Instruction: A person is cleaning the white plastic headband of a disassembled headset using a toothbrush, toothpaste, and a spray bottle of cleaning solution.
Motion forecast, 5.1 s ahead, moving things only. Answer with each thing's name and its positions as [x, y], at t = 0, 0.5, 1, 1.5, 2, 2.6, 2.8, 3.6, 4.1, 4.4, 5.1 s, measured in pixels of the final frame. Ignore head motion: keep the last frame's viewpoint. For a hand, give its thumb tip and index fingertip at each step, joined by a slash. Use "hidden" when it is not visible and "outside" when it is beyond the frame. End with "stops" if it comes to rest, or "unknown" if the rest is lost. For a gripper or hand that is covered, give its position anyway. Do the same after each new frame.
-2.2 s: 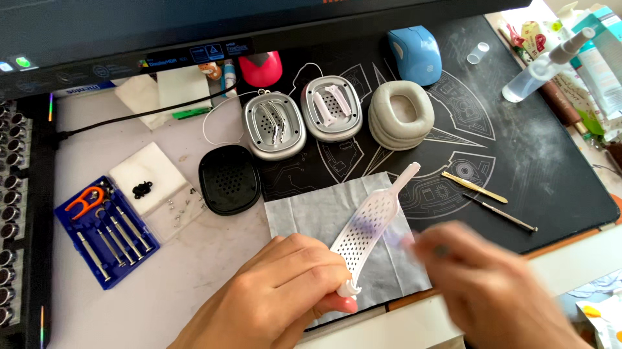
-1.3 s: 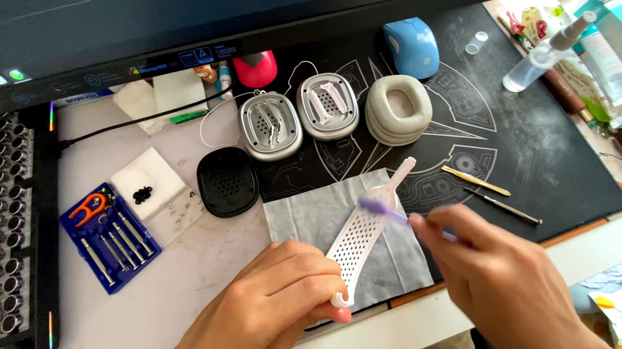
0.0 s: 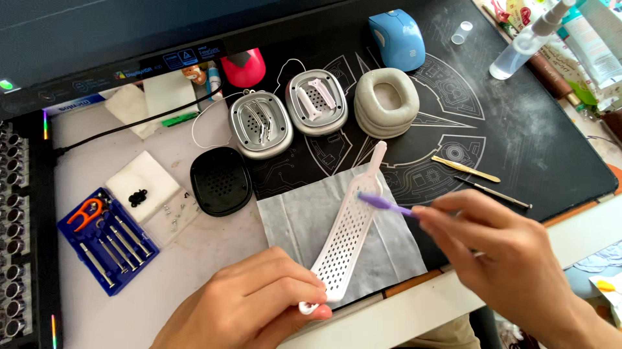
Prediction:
white perforated headband: [348, 235] [342, 228] [339, 236] [337, 241] [334, 237] [326, 217] [325, 214] [327, 211] [312, 199] [306, 201] [298, 213]
purple toothbrush: [418, 214] [402, 204] [399, 229] [392, 257] [393, 257] [371, 199] [376, 234] [388, 242] [385, 212] [387, 236] [391, 263]
left hand: [328, 309]/[322, 301] [323, 310]/[330, 309] [337, 323]/[330, 320] [332, 330]/[334, 319] [357, 187]/[356, 191] [331, 165]/[338, 157] [330, 166]/[333, 153] [334, 170]/[333, 150] [318, 176]/[323, 156] [307, 177]/[314, 150] [297, 166]/[295, 152]
right hand: [427, 229]/[415, 217] [411, 215]/[405, 210] [420, 237]/[403, 236] [405, 265]/[392, 268] [409, 262]/[393, 267] [395, 202]/[369, 204] [384, 229]/[374, 234] [399, 245]/[390, 255] [398, 218]/[386, 219] [404, 248]/[393, 248] [397, 277]/[394, 278]

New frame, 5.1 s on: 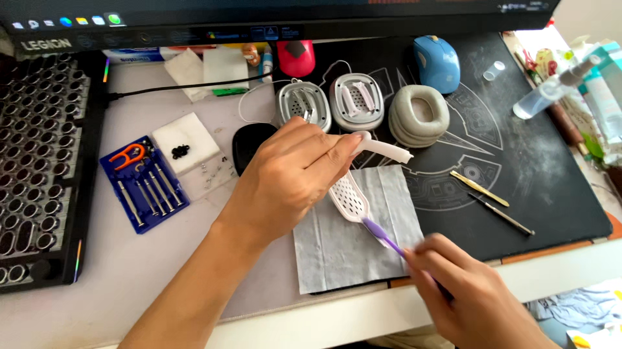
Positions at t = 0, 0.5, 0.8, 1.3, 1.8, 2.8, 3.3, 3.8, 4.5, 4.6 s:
white perforated headband: [345, 186] [345, 187] [344, 187] [347, 211] [351, 216] [383, 213] [349, 170] [359, 171] [452, 206] [445, 207]
purple toothbrush: [406, 256] [420, 266] [422, 271] [425, 274] [446, 291] [413, 231] [442, 213] [435, 231] [427, 233] [427, 233]
clear spray bottle: [549, 91] [549, 91] [549, 91] [549, 91] [549, 91] [549, 91] [549, 91] [549, 91] [575, 91] [606, 107]
left hand: [350, 146]/[359, 130] [354, 149]/[360, 136] [351, 145]/[356, 134] [333, 142]/[351, 151] [340, 153]/[352, 172] [343, 148]/[380, 137] [310, 114]/[370, 105] [319, 120]/[383, 103] [434, 258]/[423, 166] [434, 272]/[427, 179]
right hand: [411, 269]/[406, 270] [428, 279]/[434, 292] [431, 283]/[431, 290] [430, 283]/[429, 286] [460, 299]/[451, 296] [375, 258]/[370, 220] [422, 235]/[422, 199] [436, 226]/[459, 188] [572, 82]/outside [612, 97]/outside

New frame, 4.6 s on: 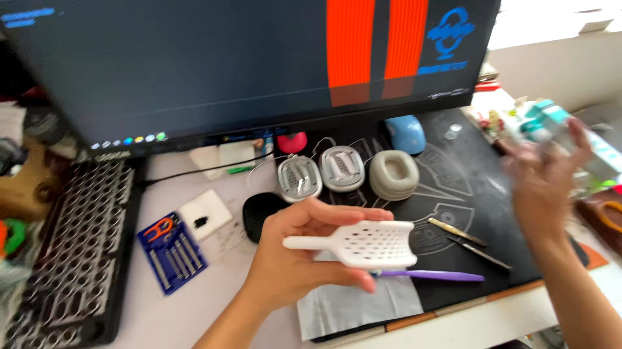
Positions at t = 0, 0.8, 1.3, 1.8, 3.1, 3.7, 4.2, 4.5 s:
white perforated headband: [373, 244] outside outside outside [330, 277] [312, 266] [328, 224] [354, 237]
purple toothbrush: [426, 275] [426, 275] [426, 275] [426, 275] [418, 282] [435, 267] [418, 229] [426, 188]
clear spray bottle: [535, 155] outside outside outside [502, 185] stops
left hand: [371, 291]/[360, 226] outside outside outside [297, 323]/[273, 271] [271, 279]/[272, 220] [296, 188]/[347, 170] [339, 211]/[370, 179]
right hand: [528, 150]/[565, 121] outside outside outside [428, 276]/[422, 275] [449, 267]/[440, 267] [420, 242]/[422, 220] [429, 195]/[429, 187]

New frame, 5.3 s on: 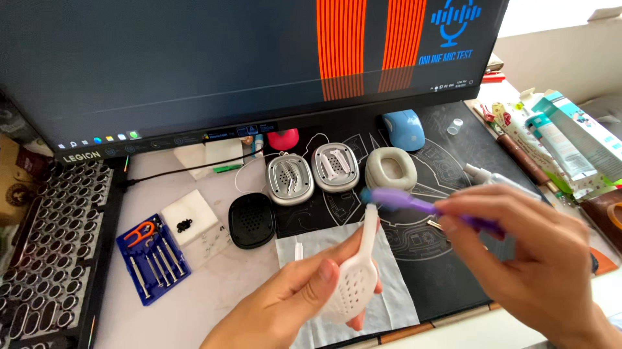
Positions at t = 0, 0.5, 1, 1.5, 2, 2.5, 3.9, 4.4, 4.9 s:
white perforated headband: [353, 284] [340, 274] [325, 268] [316, 269] [316, 267] [324, 286] [308, 276] [312, 264] [306, 254]
purple toothbrush: [435, 209] [403, 241] [382, 243] [368, 253] [347, 272] [321, 297] [296, 289] [337, 255] [334, 259]
left hand: [334, 262]/[368, 224] [282, 230]/[356, 197] [283, 224]/[343, 190] [287, 233]/[330, 182] [294, 233]/[334, 186] [308, 249]/[358, 218] [286, 243]/[342, 199] [296, 241]/[348, 217] [288, 241]/[339, 219]
right hand: [445, 219]/[440, 214] [413, 248]/[410, 245] [392, 230]/[392, 228] [390, 232]/[378, 234] [390, 235]/[362, 248] [377, 250]/[339, 250] [352, 256]/[330, 245] [382, 217]/[359, 222] [363, 214]/[347, 237]

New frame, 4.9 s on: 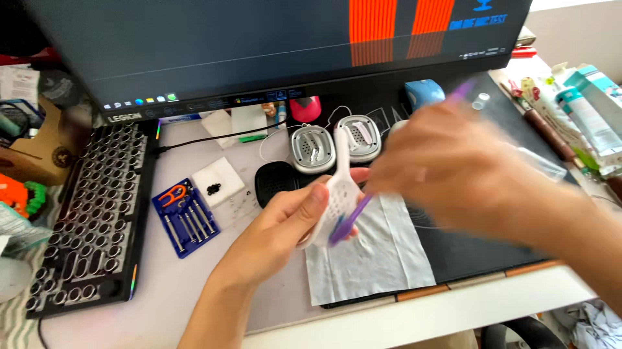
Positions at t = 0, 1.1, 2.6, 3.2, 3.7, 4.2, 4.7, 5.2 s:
white perforated headband: [335, 206] [307, 191] [309, 191] [312, 210] [313, 220] [312, 202] [296, 192] [287, 191]
purple toothbrush: [369, 196] [329, 198] [330, 202] [320, 204] [339, 165] [341, 169] [324, 211] [316, 206]
left hand: [322, 188]/[366, 178] [270, 156]/[326, 131] [272, 158]/[314, 130] [290, 163]/[343, 168] [296, 162]/[348, 205] [291, 161]/[338, 186] [264, 154]/[309, 153] [246, 154]/[293, 145]
right hand: [391, 169]/[375, 191] [341, 188]/[339, 189] [355, 199]/[333, 194] [345, 186]/[323, 191] [373, 119]/[346, 158] [346, 151]/[340, 165] [335, 213]/[326, 201] [342, 199]/[317, 199]

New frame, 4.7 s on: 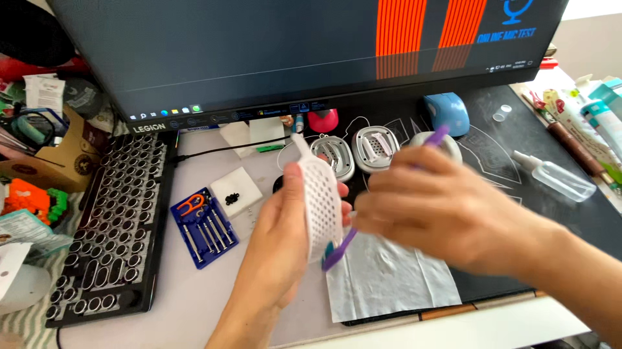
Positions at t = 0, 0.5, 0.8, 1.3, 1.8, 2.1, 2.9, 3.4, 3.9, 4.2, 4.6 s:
white perforated headband: [322, 206] [311, 204] [312, 205] [326, 202] [305, 197] [320, 203] [331, 210] [340, 218] [352, 227] [340, 225] [326, 241]
purple toothbrush: [356, 228] [347, 223] [347, 216] [379, 182] [373, 228] [376, 191] [381, 242] [386, 233] [405, 228] [390, 254] [384, 231]
left hand: [292, 168]/[333, 165] [273, 167]/[317, 157] [270, 165]/[316, 152] [283, 163]/[329, 142] [255, 158]/[301, 135] [276, 164]/[320, 145] [293, 164]/[338, 156] [306, 172]/[353, 169] [318, 171]/[377, 172] [308, 169]/[354, 173] [293, 172]/[332, 187]
right hand: [367, 231]/[357, 217] [376, 217]/[347, 216] [355, 212]/[355, 201] [403, 154]/[379, 175] [392, 223]/[377, 231] [392, 183]/[384, 195] [394, 239]/[384, 248] [407, 225]/[392, 234] [441, 221]/[418, 236] [430, 234]/[394, 247] [417, 217]/[388, 227]

